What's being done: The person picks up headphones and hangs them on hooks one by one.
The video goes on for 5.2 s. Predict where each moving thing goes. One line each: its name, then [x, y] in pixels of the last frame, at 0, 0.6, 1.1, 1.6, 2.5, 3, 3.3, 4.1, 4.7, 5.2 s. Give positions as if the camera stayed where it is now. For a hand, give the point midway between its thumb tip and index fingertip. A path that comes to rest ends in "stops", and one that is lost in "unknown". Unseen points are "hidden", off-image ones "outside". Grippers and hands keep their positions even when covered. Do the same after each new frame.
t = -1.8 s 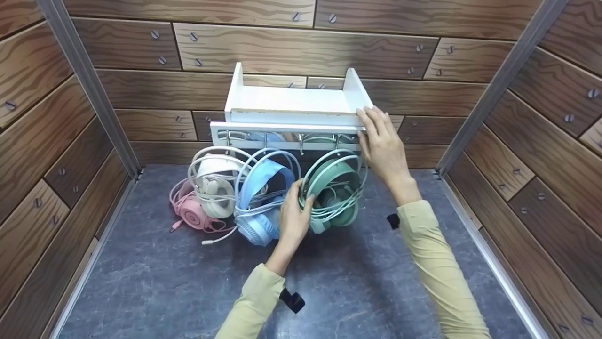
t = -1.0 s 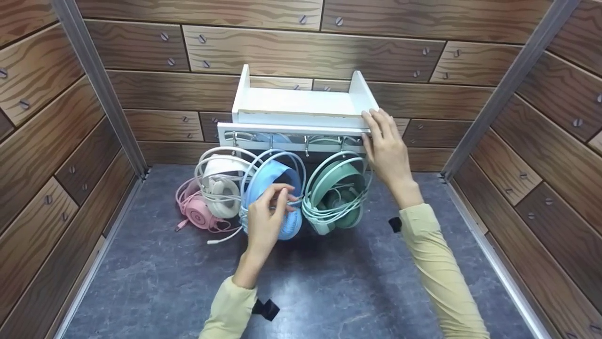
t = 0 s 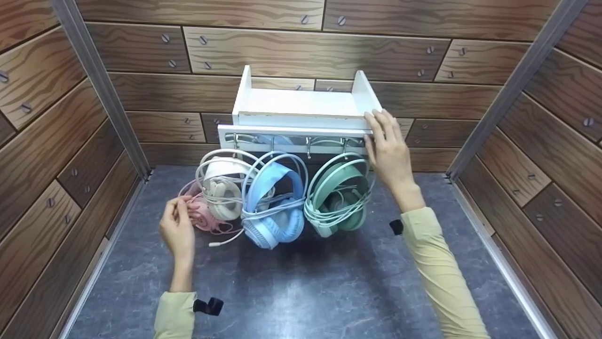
pink headphones: [199, 210] [199, 210] [198, 208] [197, 206] [195, 205] [192, 209] [190, 210] [171, 209] [157, 216] [146, 222]
left hand: [199, 202] [201, 214] [206, 216] [212, 218] [217, 218] [215, 220] [209, 222] [179, 229] [163, 240] [153, 249]

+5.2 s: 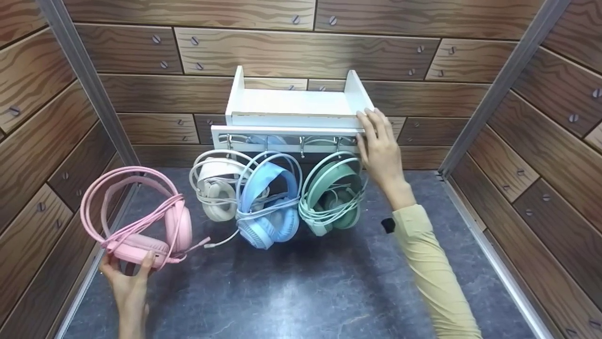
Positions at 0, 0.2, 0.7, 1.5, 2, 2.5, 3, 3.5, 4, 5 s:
pink headphones: [140, 224] [143, 225] [155, 230] [198, 230] [225, 229] [261, 225] [291, 210] [330, 205] [349, 205] [366, 209]
left hand: [147, 251] [149, 255] [160, 261] [194, 261] [215, 261] [248, 251] [277, 236] [314, 227] [334, 226] [357, 232]

